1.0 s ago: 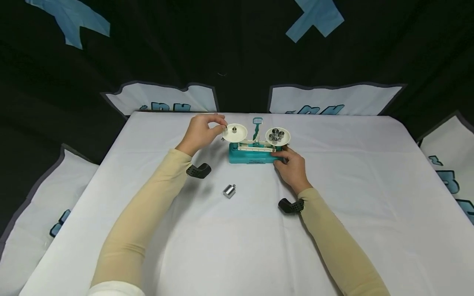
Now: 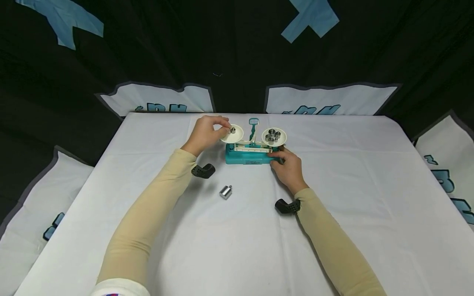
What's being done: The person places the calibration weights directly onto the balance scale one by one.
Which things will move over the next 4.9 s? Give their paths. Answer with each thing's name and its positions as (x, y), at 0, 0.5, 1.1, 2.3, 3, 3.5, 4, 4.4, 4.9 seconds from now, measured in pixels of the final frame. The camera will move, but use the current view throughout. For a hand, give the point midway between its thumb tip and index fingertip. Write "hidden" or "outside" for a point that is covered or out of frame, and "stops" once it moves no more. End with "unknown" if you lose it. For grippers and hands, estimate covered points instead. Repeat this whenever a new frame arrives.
left hand: (223, 129) (223, 129) (219, 127) (210, 172) (226, 188) (227, 196) (225, 199) (224, 194) (224, 187)

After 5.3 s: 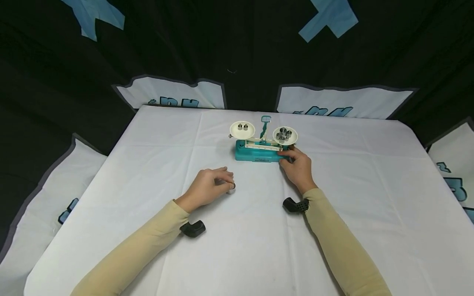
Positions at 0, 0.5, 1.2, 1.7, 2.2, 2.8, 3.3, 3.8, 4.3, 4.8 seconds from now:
large silver calibration weight: (232, 188) (231, 189) (227, 175) (225, 145) (233, 129) (239, 131) stops
left hand: (228, 185) (227, 186) (222, 171) (220, 141) (228, 122) (234, 124) (236, 125) (236, 126) (235, 123) (231, 125)

